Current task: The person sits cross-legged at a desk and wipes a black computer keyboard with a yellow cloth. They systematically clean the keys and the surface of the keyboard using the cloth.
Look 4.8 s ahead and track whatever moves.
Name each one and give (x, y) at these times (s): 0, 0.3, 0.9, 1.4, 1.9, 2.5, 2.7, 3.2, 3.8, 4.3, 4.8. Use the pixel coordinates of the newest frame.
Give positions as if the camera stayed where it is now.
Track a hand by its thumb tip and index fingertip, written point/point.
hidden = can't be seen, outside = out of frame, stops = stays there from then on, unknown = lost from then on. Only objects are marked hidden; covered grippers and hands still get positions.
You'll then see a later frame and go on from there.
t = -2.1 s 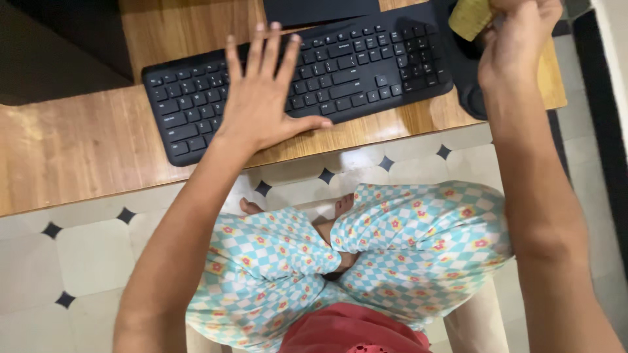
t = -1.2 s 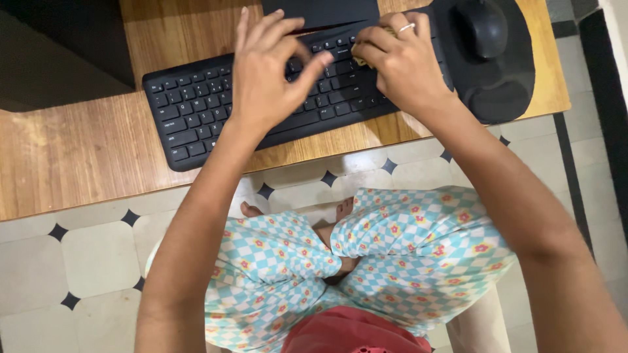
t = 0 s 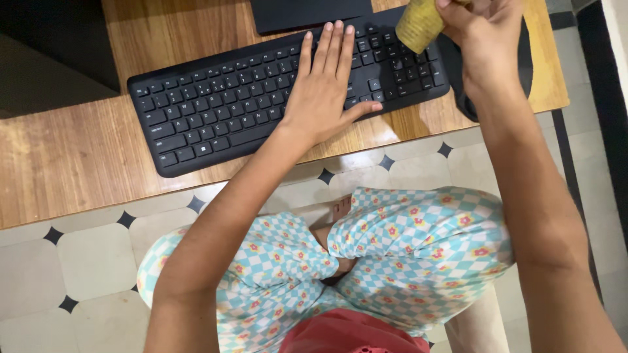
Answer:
yellow cloth: (420, 24) (400, 24) (352, 45) (362, 27) (361, 59) (367, 94) (380, 75) (390, 70) (360, 90) (362, 94) (368, 100)
left hand: (383, 105)/(347, 31) (374, 115)/(330, 20) (363, 129)/(329, 19) (364, 131)/(329, 20) (355, 137)/(335, 24) (350, 138)/(331, 27) (353, 135)/(334, 35) (362, 119)/(360, 73) (347, 137)/(321, 25) (350, 137)/(319, 28) (350, 138)/(316, 30)
right hand: (442, 3)/outside (422, 35)/(405, 21) (385, 54)/(359, 41) (388, 31)/(363, 19) (382, 70)/(354, 57) (384, 108)/(360, 91) (408, 78)/(381, 68) (419, 73)/(391, 62) (387, 87)/(356, 82) (385, 91)/(358, 89) (389, 92)/(368, 99)

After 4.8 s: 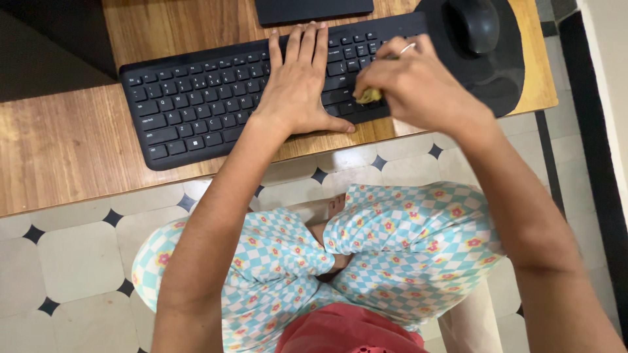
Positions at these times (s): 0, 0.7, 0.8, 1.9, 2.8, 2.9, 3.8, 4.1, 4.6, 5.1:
yellow cloth: (369, 95) (384, 77) (364, 78) (417, 87) (418, 75) (412, 80) (418, 90) (415, 80) (401, 83) (415, 49)
left hand: (349, 133)/(317, 24) (350, 132)/(317, 23) (351, 131)/(317, 23) (395, 100)/(386, 63) (379, 112)/(343, 3) (374, 130)/(350, 11) (366, 124)/(337, 12) stops
right hand: (390, 87)/(369, 94) (404, 71)/(380, 70) (388, 76)/(364, 72) (416, 68)/(408, 50) (406, 77)/(418, 58) (408, 90)/(410, 65) (409, 96)/(409, 69) (406, 80)/(414, 55) (396, 84)/(399, 58) (394, 53)/(406, 32)

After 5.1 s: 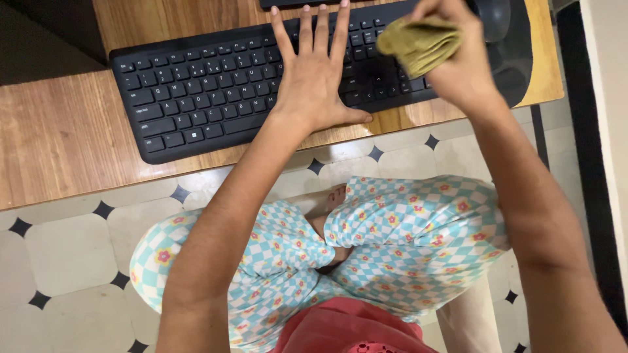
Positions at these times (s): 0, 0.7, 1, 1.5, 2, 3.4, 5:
yellow cloth: (420, 44) (376, 96) (389, 66) (362, 82) (363, 71) (492, 31) (434, 4)
left hand: (366, 122)/(341, 2) (363, 120)/(335, 0) (363, 123)/(335, 1) (364, 121)/outside (363, 121)/(333, 2) (378, 113)/outside (333, 131)/outside
right hand: (398, 47)/(411, 25) (380, 91)/(371, 71) (376, 66)/(387, 51) (372, 79)/(376, 60) (364, 81)/(376, 58) (447, 37)/(470, 11) (417, 15)/(406, 3)

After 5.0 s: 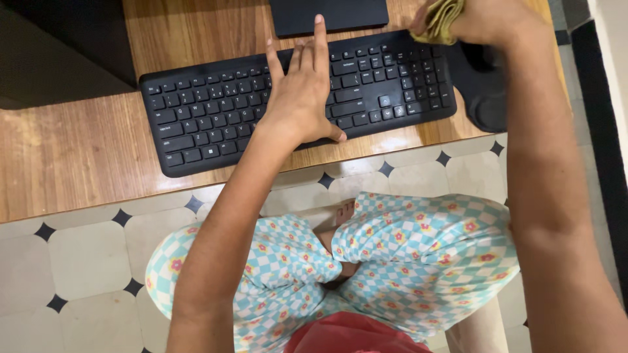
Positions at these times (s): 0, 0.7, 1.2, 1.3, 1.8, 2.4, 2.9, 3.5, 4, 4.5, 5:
yellow cloth: (440, 22) (403, 28) (458, 21) (441, 37) (503, 27) (458, 39) (436, 32) (459, 19) (469, 22) (461, 23) (479, 41)
left hand: (343, 143)/(316, 20) (344, 146)/(309, 19) (374, 142)/(347, 19) (379, 138)/(356, 17) (375, 137)/(351, 18) (377, 137)/(350, 17) (378, 135)/(351, 18) (375, 138)/(351, 19) stops
right hand: (423, 32)/(412, 21) (399, 40)/(381, 34) (436, 30)/(429, 22) (429, 39)/(422, 32) (505, 34)/(481, 17) (463, 39)/(444, 27) (438, 35)/(416, 23) (467, 22)/(442, 10) (478, 27)/(450, 15) (467, 25)/(447, 14) (473, 43)/(466, 28)

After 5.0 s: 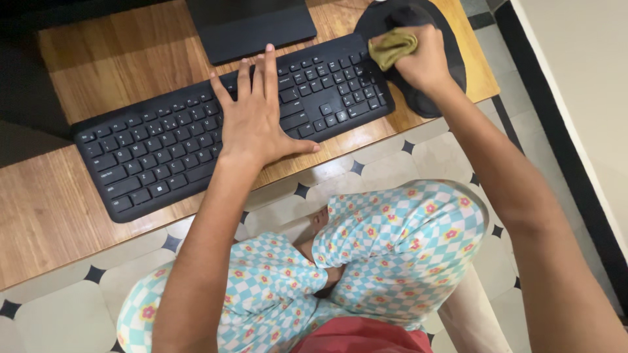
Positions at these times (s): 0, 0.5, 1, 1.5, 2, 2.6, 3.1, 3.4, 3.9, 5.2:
yellow cloth: (392, 48) (421, 125) (391, 54) (412, 118) (382, 130) (317, 157) (378, 133) (391, 110) (365, 129) (316, 75)
left hand: (317, 152)/(265, 49) (319, 153)/(264, 49) (318, 152)/(263, 51) (316, 152)/(260, 50) (294, 168)/(244, 54) (284, 170)/(233, 52) (285, 171)/(232, 58) (283, 172)/(232, 58) (284, 173)/(231, 59) (289, 174)/(237, 61)
right hand: (388, 51)/(379, 39) (415, 116)/(404, 102) (391, 54)/(376, 51) (407, 119)/(395, 111) (401, 131)/(387, 109) (339, 153)/(326, 131) (382, 143)/(387, 117) (381, 117)/(402, 107) (374, 128)/(382, 115) (312, 80)/(290, 70)

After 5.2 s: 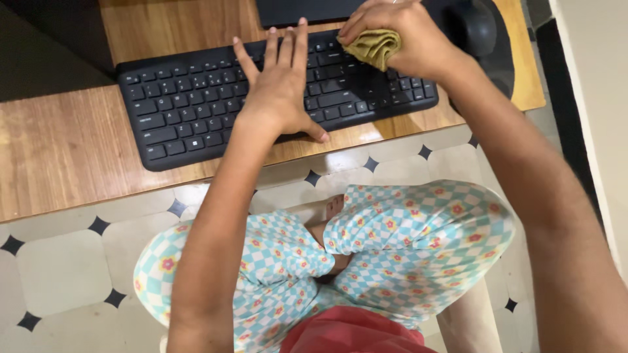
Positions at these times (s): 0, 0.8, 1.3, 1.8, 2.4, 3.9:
yellow cloth: (374, 47) (362, 59) (368, 66) (365, 64) (367, 93) (361, 99)
right hand: (368, 53)/(349, 37) (373, 61)/(343, 46) (367, 64)/(347, 52) (363, 63)/(347, 49) (366, 89)/(345, 73) (364, 102)/(356, 77)

